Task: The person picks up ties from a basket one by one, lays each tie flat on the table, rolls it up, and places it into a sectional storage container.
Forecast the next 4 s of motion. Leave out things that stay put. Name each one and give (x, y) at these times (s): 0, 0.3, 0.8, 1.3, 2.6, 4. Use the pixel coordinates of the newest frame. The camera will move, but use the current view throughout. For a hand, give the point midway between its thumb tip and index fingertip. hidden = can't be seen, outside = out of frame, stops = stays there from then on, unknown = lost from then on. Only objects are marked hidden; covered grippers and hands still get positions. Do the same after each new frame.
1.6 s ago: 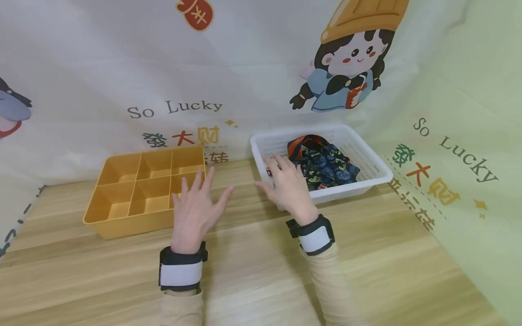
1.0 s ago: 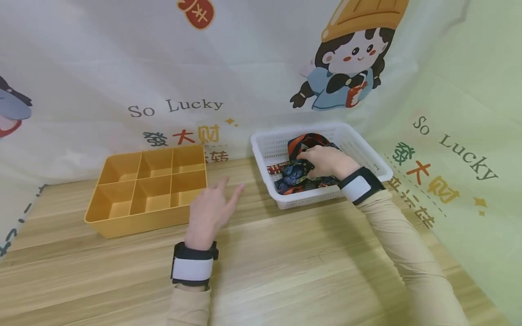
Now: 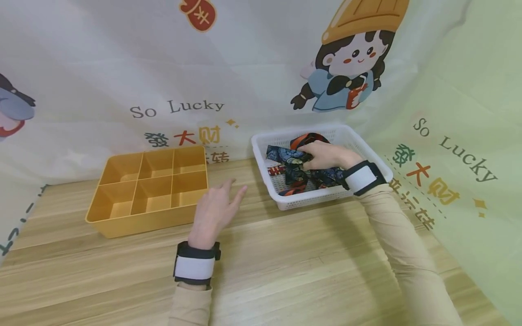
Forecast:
navy floral patterned tie: (299, 163) (282, 167) (269, 179) (261, 171) (244, 145) (232, 128)
left hand: (236, 181) (241, 172) (244, 177) (230, 164) (173, 152) (102, 164)
right hand: (290, 160) (279, 164) (269, 178) (276, 163) (289, 146) (309, 105)

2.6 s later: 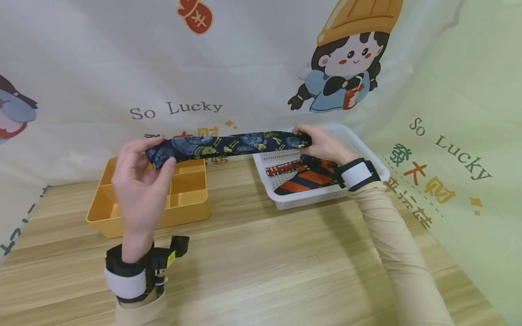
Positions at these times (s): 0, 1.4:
navy floral patterned tie: (241, 144) (229, 127)
left hand: (170, 152) (102, 163)
right hand: (286, 146) (305, 105)

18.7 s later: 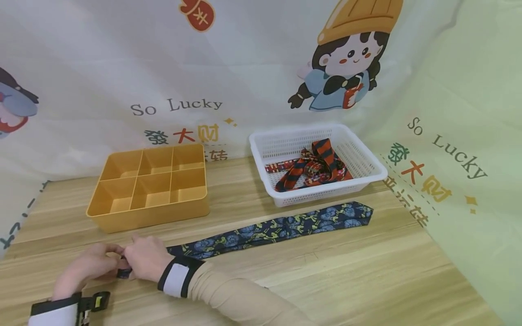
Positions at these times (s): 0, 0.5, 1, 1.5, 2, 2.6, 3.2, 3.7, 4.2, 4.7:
navy floral patterned tie: (263, 233) (264, 233) (265, 232) (267, 233) (270, 233) (272, 232) (273, 232) stops
right hand: (133, 264) (133, 264) (136, 263) (143, 263) (146, 259) (155, 257) (158, 258) (163, 256) (169, 253) (173, 252)

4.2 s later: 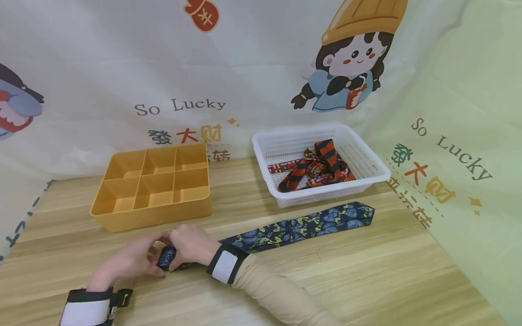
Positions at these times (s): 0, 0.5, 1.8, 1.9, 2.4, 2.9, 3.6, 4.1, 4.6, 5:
left hand: (168, 253) (168, 255) (181, 252) (182, 250) (186, 253) (189, 250) (190, 249) (192, 249) (190, 249) (195, 245)
right hand: (172, 253) (176, 252) (182, 254) (183, 253) (187, 257) (195, 252) (197, 251) (197, 250) (198, 249) (204, 247)

